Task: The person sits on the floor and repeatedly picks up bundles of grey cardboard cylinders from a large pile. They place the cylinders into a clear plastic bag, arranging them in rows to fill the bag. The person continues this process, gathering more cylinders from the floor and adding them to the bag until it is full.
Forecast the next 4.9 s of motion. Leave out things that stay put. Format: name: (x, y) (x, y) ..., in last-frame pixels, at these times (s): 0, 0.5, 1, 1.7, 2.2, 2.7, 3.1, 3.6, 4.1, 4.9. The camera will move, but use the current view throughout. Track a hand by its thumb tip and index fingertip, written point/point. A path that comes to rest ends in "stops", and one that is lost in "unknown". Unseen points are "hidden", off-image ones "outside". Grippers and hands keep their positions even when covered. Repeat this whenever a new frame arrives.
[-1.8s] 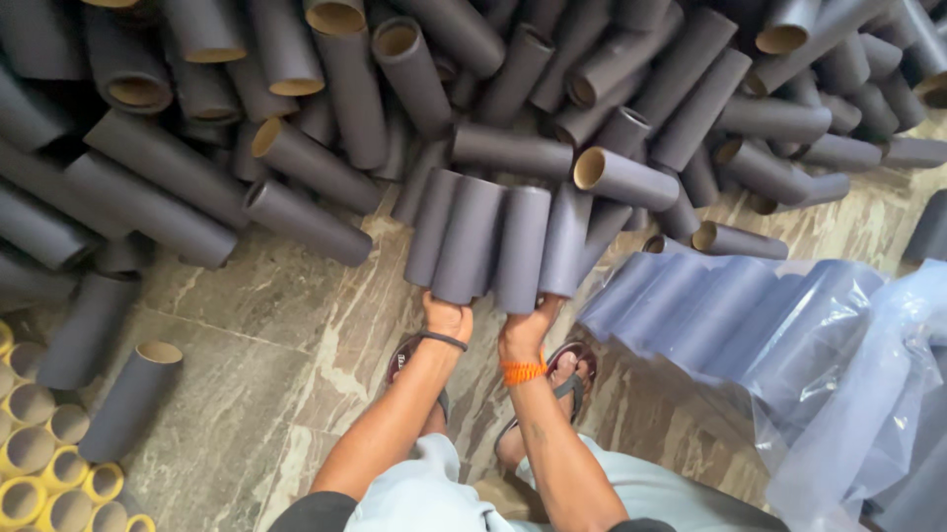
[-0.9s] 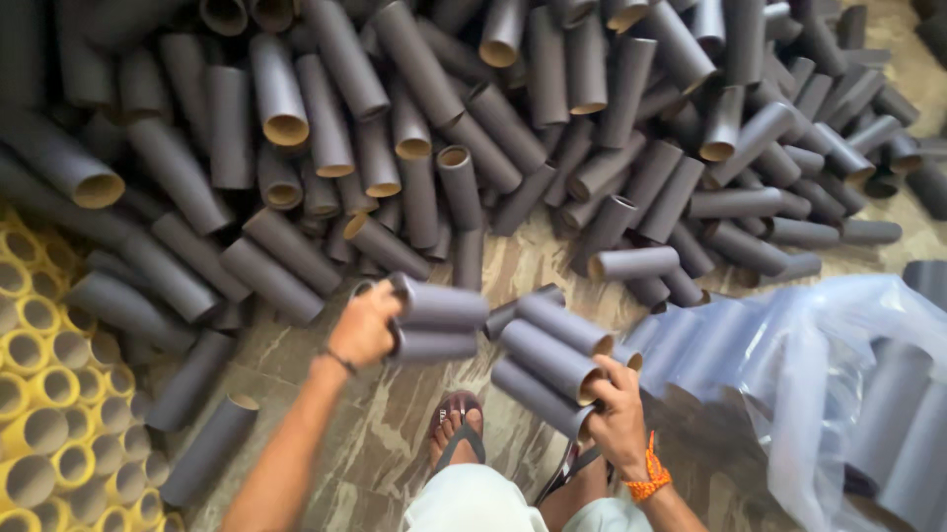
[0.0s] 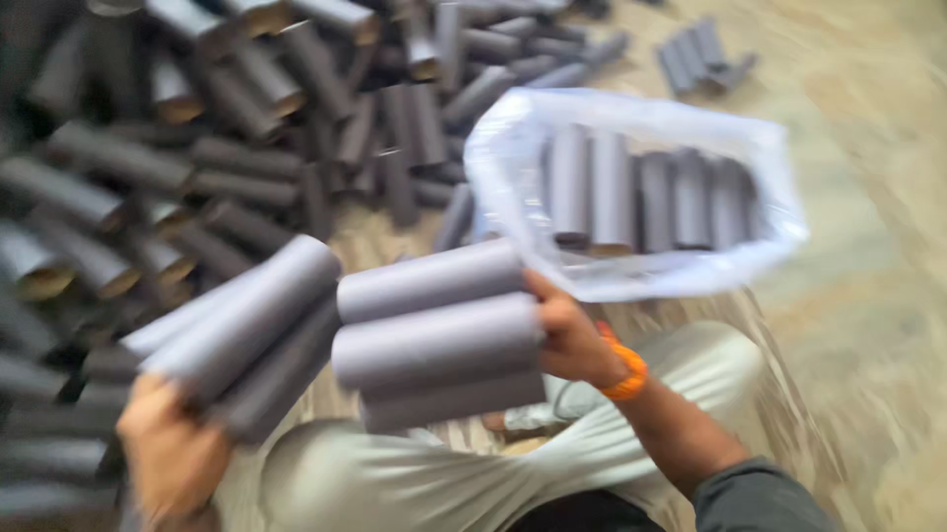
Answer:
clear plastic bag: (636, 195) (636, 195) (636, 195) (601, 219) (593, 211) (620, 197) (611, 194) (658, 176) (590, 206) (590, 206)
bundle of grey cardboard tubes: (244, 337) (652, 163) (631, 183) (631, 183) (631, 183) (631, 183) hidden hidden hidden hidden
bundle of grey cardboard tubes: (438, 334) (780, 190) (757, 216) (757, 216) (757, 216) (757, 216) hidden hidden hidden hidden
bundle of grey cardboard tubes: hidden hidden hidden hidden hidden hidden hidden hidden (269, 452) (306, 335)
bundle of grey cardboard tubes: hidden hidden hidden hidden hidden hidden hidden hidden (409, 317) (389, 332)
left hand: (225, 388)/(218, 355) (687, 242)/(703, 226) (549, 157)/(523, 127) (564, 90)/(562, 73) (504, 144)/(495, 140) (535, 115)/(530, 111) (520, 89)/(532, 69) (550, 93)/(552, 66) (298, 472)/(288, 431) (266, 351)/(262, 340)
right hand: (521, 342)/(496, 322) (712, 276)/(716, 261) (854, 220)/(831, 227) (822, 182)/(851, 181) (876, 238)/(879, 231) (886, 219)/outside (689, 207)/(692, 165) (588, 174)/(590, 164) (450, 301)/(415, 295) (427, 325)/(393, 304)

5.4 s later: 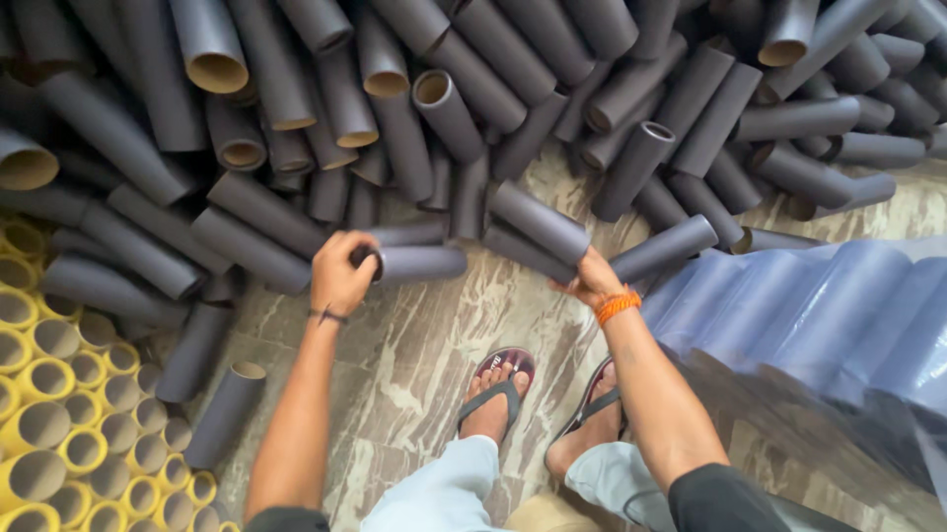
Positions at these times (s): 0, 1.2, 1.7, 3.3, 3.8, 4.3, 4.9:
bundle of grey cardboard tubes: (411, 253) (446, 212) (428, 206) (442, 285) outside outside outside
bundle of grey cardboard tubes: (536, 232) (544, 43) (542, 124) (595, 315) outside outside outside
left hand: (365, 258)/(366, 247) (433, 248)/(440, 234) (423, 256)/(429, 237) (456, 286)/(463, 288) outside/(466, 530) outside outside
right hand: (566, 246)/(559, 234) (509, 120)/(548, 88) (575, 174)/(570, 157) (571, 327)/(554, 311) outside outside outside

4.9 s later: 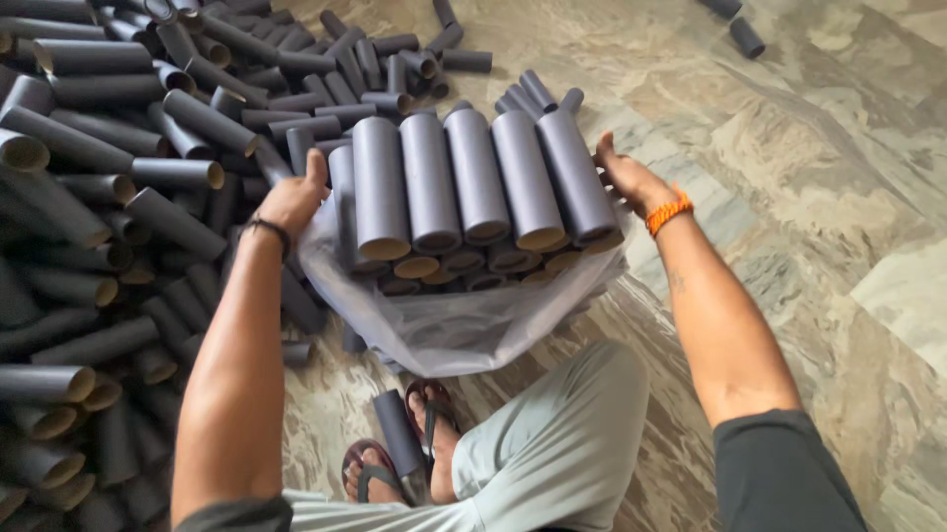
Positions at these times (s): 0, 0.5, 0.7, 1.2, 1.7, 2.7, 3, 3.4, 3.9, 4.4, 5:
clear plastic bag: (459, 266) (459, 224) (454, 241) (478, 214) (478, 221) (474, 228) (467, 236) (474, 228) (467, 241) (446, 282) (446, 282)
left hand: (324, 149)/(325, 196) (312, 120)/(290, 114) (318, 214)/(310, 212) (317, 221)/(307, 199) (557, 234)/(557, 187) (589, 244)/(586, 209) (508, 231)/(522, 211) (642, 253)/(646, 218) (310, 277)/(286, 230) (300, 195)/(289, 196) (148, 309)/(122, 293)
right hand: (607, 135)/(586, 172) (596, 105)/(617, 101) (644, 183)/(630, 170) (679, 150)/(684, 131) (700, 158)/(698, 132) (710, 162)/(710, 135) (714, 167)/(709, 142) (704, 167)/(699, 141) (623, 169)/(612, 165) (783, 85)/(793, 78) (339, 499)/(319, 500)

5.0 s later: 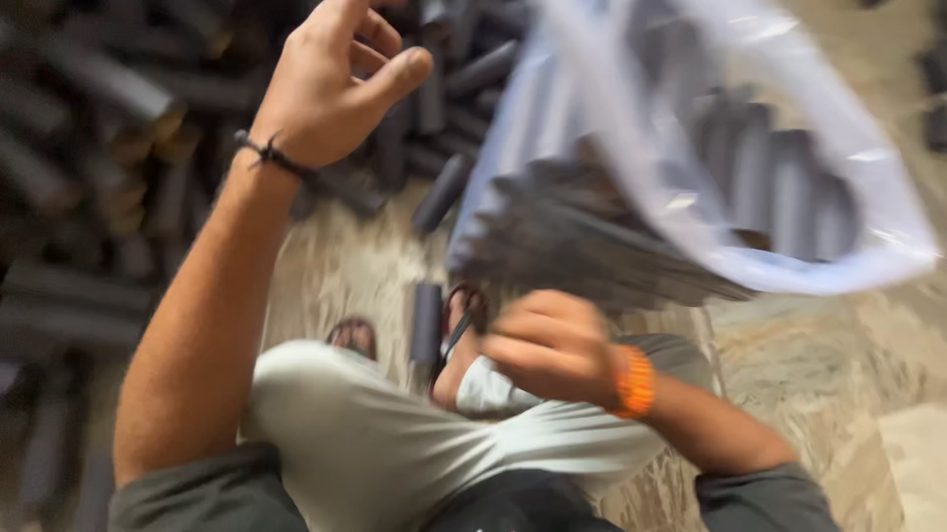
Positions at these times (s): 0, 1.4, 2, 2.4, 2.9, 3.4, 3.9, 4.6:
bundle of grey cardboard tubes: hidden outside outside outside (156, 299) (171, 370) (152, 437) (137, 485)
bundle of grey cardboard tubes: hidden (59, 105) (54, 124) (161, 200) (284, 253) (276, 246) (339, 245) (286, 322)
left hand: (414, 72)/(389, 40) outside (26, 228)/outside (77, 255)/(5, 250) (204, 339)/(168, 319) (199, 412)/(168, 398) (154, 478)/(126, 462) outside/(126, 507)
right hand: (496, 355)/(495, 347) (90, 134)/(97, 134) (93, 145)/(92, 145) (218, 199)/(210, 202) (324, 274)/(309, 288) (319, 257)/(301, 266) (378, 229)/(363, 233) (333, 342)/(310, 321)

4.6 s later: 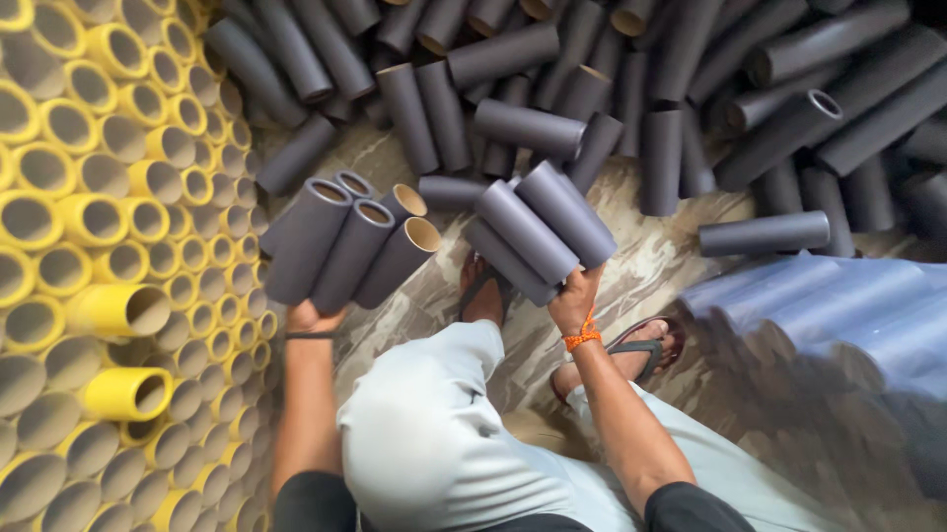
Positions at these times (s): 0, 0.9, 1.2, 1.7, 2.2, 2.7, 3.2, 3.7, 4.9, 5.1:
clear plastic bag: (836, 355) (836, 355) (836, 355) (836, 355) (836, 355) (836, 355) (836, 355) (836, 355) (834, 426) (834, 410)
bundle of grey cardboard tubes: (348, 241) (471, 240) (436, 241) (415, 246) (420, 220) (678, 228) (840, 365) outside outside outside
bundle of grey cardboard tubes: (539, 229) (601, 279) (613, 278) (630, 289) (727, 306) outside outside outside outside outside
left hand: (309, 264)/(329, 247) (435, 210)/(449, 209) (425, 280)/(434, 260) (416, 297)/(424, 275) (381, 224)/(384, 213) (617, 202)/(636, 193) (813, 343)/(831, 334) (907, 440)/(917, 409) outside outside
right hand: (552, 277)/(559, 248) (614, 316)/(599, 290) (608, 310)/(596, 285) (611, 317)/(602, 296) (755, 345)/(761, 299) outside outside outside outside outside

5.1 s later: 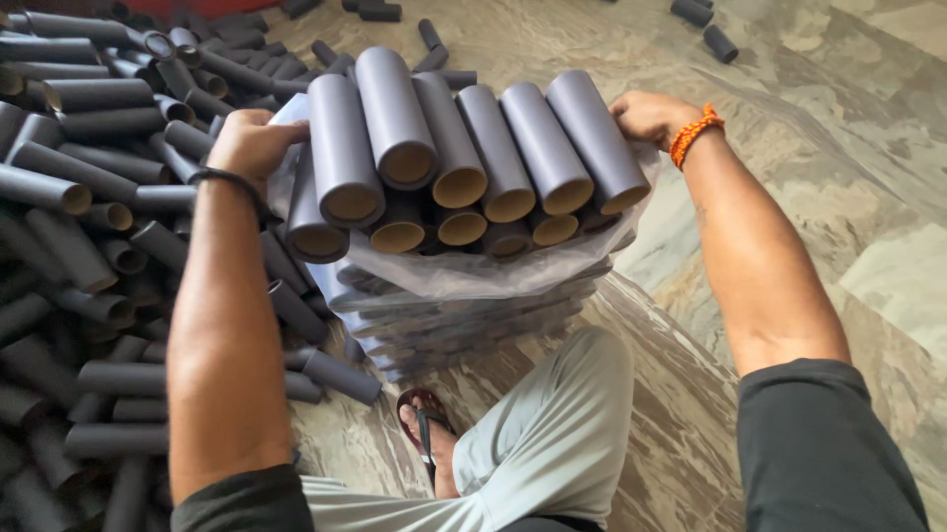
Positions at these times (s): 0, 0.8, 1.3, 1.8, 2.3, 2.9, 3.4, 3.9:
clear plastic bag: (466, 259) (466, 215) (461, 192) (446, 202) (481, 209) (466, 212) (487, 206) (458, 203)
left hand: (300, 122)/(293, 125) (238, 237)/(223, 210) (223, 113)/(230, 105) (447, 197)/(428, 105) (383, 170)/(416, 117) (495, 126)/(492, 96) (499, 187)/(499, 121) (665, 181)/(640, 140)
right hand: (611, 125)/(598, 129) (706, 142)/(709, 127) (315, 198)/(295, 145) (643, 70)/(680, 28) (695, 95)/(681, 82) (684, 94)/(687, 59) (685, 95)/(688, 50) (669, 77)/(676, 24)

